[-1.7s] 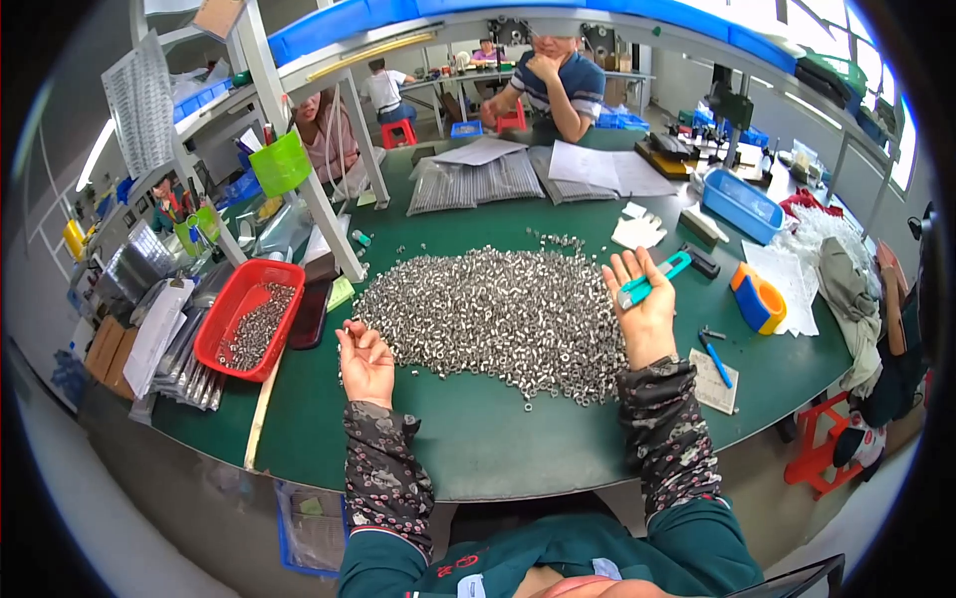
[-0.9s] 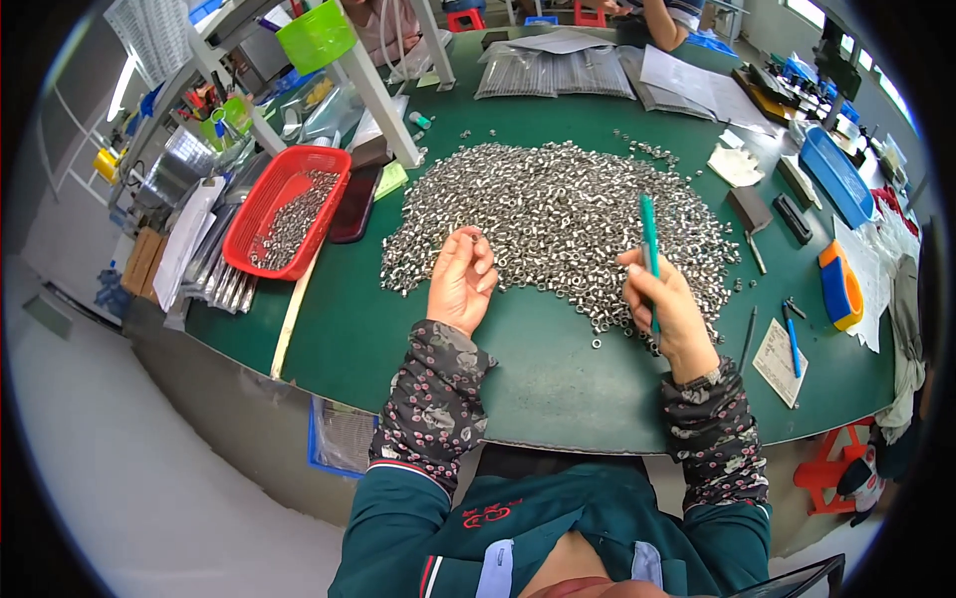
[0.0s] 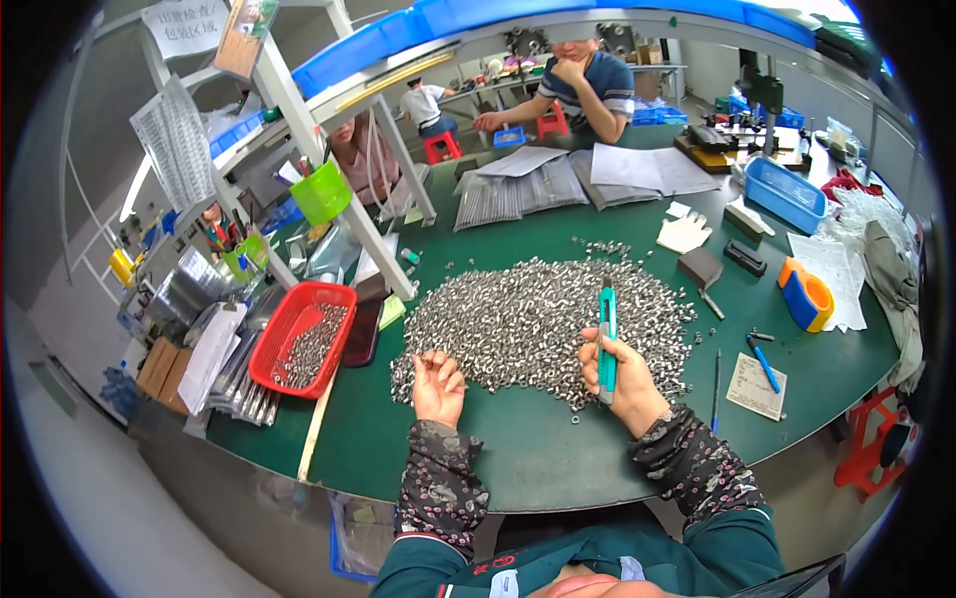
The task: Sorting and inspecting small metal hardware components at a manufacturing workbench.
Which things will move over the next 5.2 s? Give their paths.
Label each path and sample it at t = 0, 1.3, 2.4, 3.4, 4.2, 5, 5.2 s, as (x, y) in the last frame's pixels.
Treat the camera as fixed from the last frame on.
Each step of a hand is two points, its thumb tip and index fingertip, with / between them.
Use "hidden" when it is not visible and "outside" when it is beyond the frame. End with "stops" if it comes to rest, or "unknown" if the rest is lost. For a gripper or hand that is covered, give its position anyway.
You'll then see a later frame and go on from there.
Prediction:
teal utility knife: (608, 341) (494, 274) (638, 318) (568, 376) (536, 406) stops
small metal ring: (421, 357) (284, 320) (485, 322) (458, 362) (492, 380) stops
left hand: (411, 356)/(426, 359) (273, 324)/(284, 318) (481, 327)/(486, 326) (453, 370)/(458, 366) (482, 380)/(488, 376) (488, 381)/(496, 386) (486, 378)/(494, 384)
right hand: (606, 336)/(586, 336) (480, 270)/(464, 267) (633, 308)/(618, 303) (557, 390)/(545, 387) (549, 423)/(545, 414) (554, 423)/(552, 407) (553, 418)/(553, 398)

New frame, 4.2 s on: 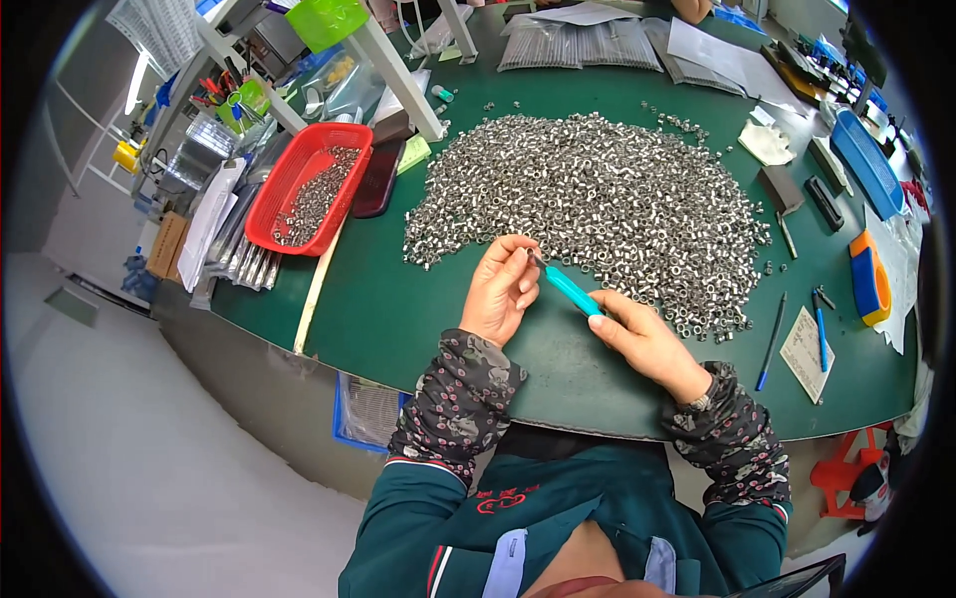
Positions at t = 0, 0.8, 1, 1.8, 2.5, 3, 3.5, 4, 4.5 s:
teal utility knife: (580, 296) (584, 298) (581, 292) (625, 244) (598, 277) (463, 289) (584, 292) (587, 302) (587, 306)
small metal ring: (530, 253) (531, 261) (531, 258) (511, 240) (510, 247) (516, 248) (523, 250) stops
right hand: (593, 323)/(588, 308) (598, 323)/(598, 300) (597, 316)/(600, 290) (632, 270)/(616, 266) (605, 305)/(594, 299) (540, 335)/(520, 259) (600, 325)/(601, 288) (597, 332)/(600, 296) (600, 339)/(605, 303)

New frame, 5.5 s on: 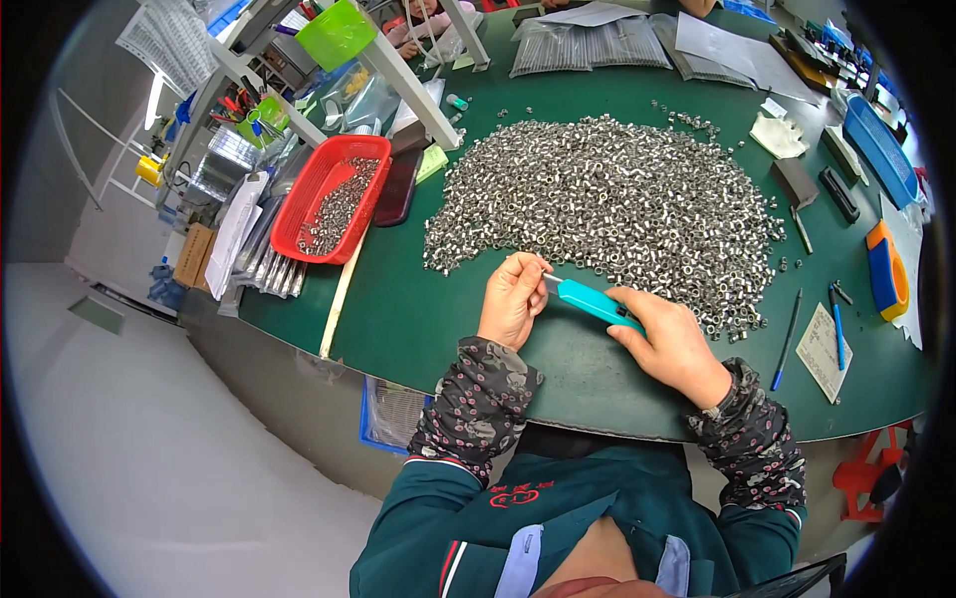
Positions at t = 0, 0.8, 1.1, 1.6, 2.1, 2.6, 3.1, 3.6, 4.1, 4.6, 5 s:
teal utility knife: (596, 303) (597, 298) (601, 298) (595, 312) (600, 304) (604, 300) (604, 302) (611, 284) (604, 293) stops
right hand: (617, 331)/(617, 298) (626, 324)/(624, 287) (632, 328)/(630, 291) (627, 340)/(622, 305) (627, 333)/(626, 298) (627, 329)/(628, 293) (625, 329)/(625, 293) (635, 316)/(636, 279) (630, 325)/(630, 288) stops

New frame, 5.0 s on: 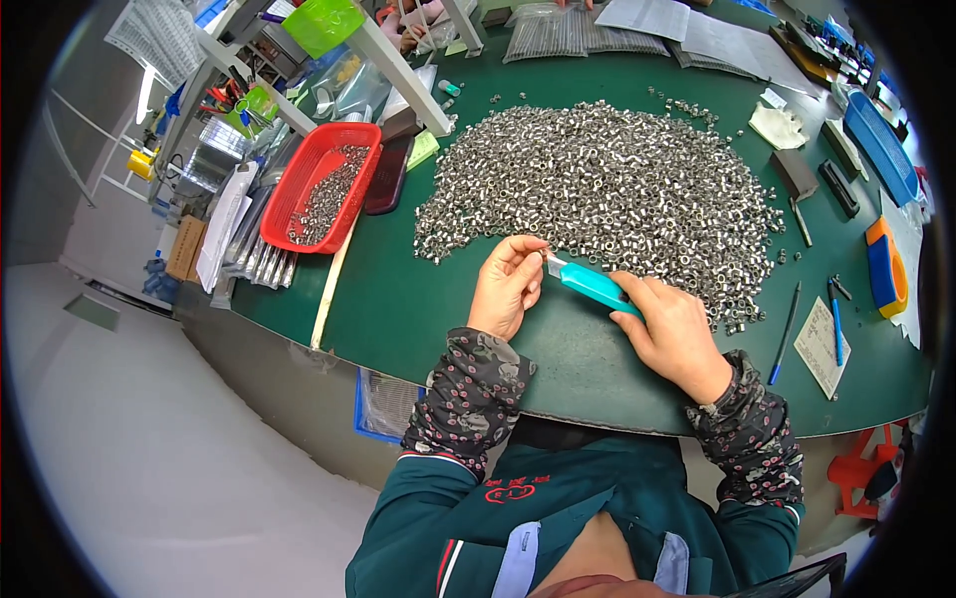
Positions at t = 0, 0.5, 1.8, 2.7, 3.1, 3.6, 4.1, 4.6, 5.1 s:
teal utility knife: (597, 286) (600, 285) (626, 253) (645, 264) (642, 264) (630, 270) (615, 279) (608, 282) (652, 259)
small metal ring: hidden hidden hidden hidden (550, 261) (545, 226) (555, 245) (561, 248) (547, 234)
left hand: (539, 256)/(541, 245) (542, 260)/(549, 249) (520, 248)/(518, 249) (530, 255)/(519, 253) (546, 269)/(538, 267) (536, 227)/(539, 224) (547, 245)/(555, 242) (553, 247)/(562, 245) (538, 237)/(545, 233)
right hand: (621, 319)/(622, 280) (625, 315)/(623, 277) (647, 287)/(650, 248) (663, 297)/(667, 256) (661, 297)/(668, 256) (654, 303)/(660, 264) (641, 312)/(638, 270) (635, 314)/(631, 274) (659, 290)/(665, 239)

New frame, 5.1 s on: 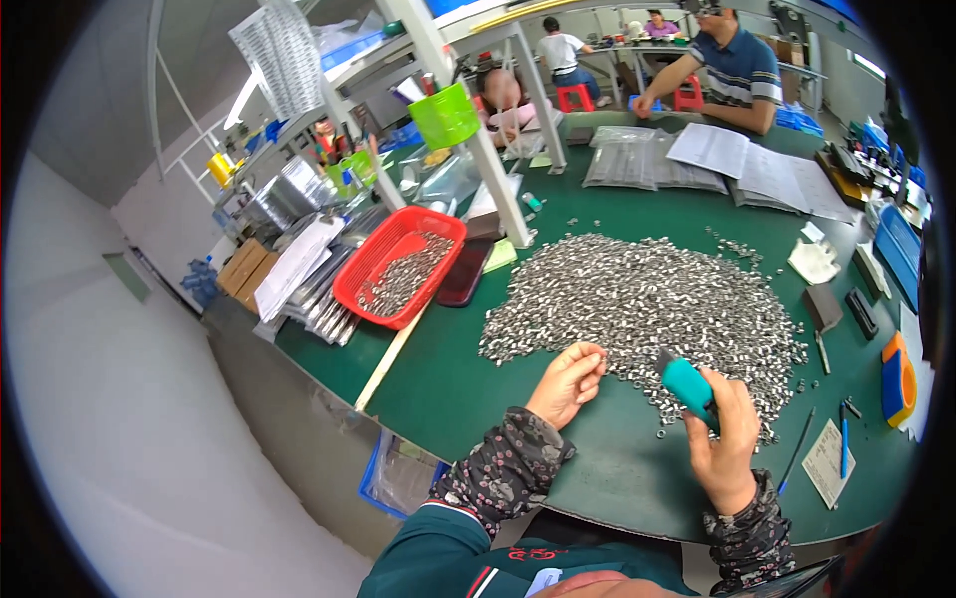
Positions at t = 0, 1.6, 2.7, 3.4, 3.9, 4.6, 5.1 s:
teal utility knife: (690, 389) (636, 455) stops
small metal ring: (602, 357) (581, 344) (585, 344) (581, 350) (593, 352) (612, 362) (606, 365)
black-framed eyeglasses: hidden outside (701, 511) (643, 565) (634, 567) hidden hidden
left hand: (594, 359)/(601, 356) (573, 343)/(581, 345) (575, 345)/(582, 347) (574, 351)/(582, 353) (583, 355)/(590, 358) (601, 364)/(608, 367) (600, 367)/(607, 369)

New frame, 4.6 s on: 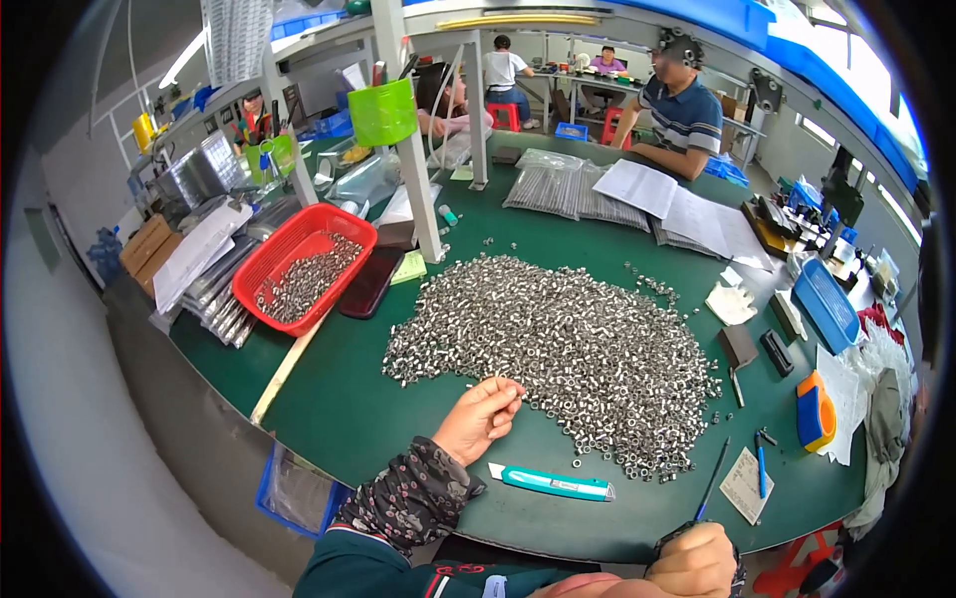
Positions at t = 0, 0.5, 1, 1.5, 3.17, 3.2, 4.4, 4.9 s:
right hand: outside outside (759, 460)/(702, 395) (785, 351)/(746, 315) (752, 359)/(724, 322) unknown

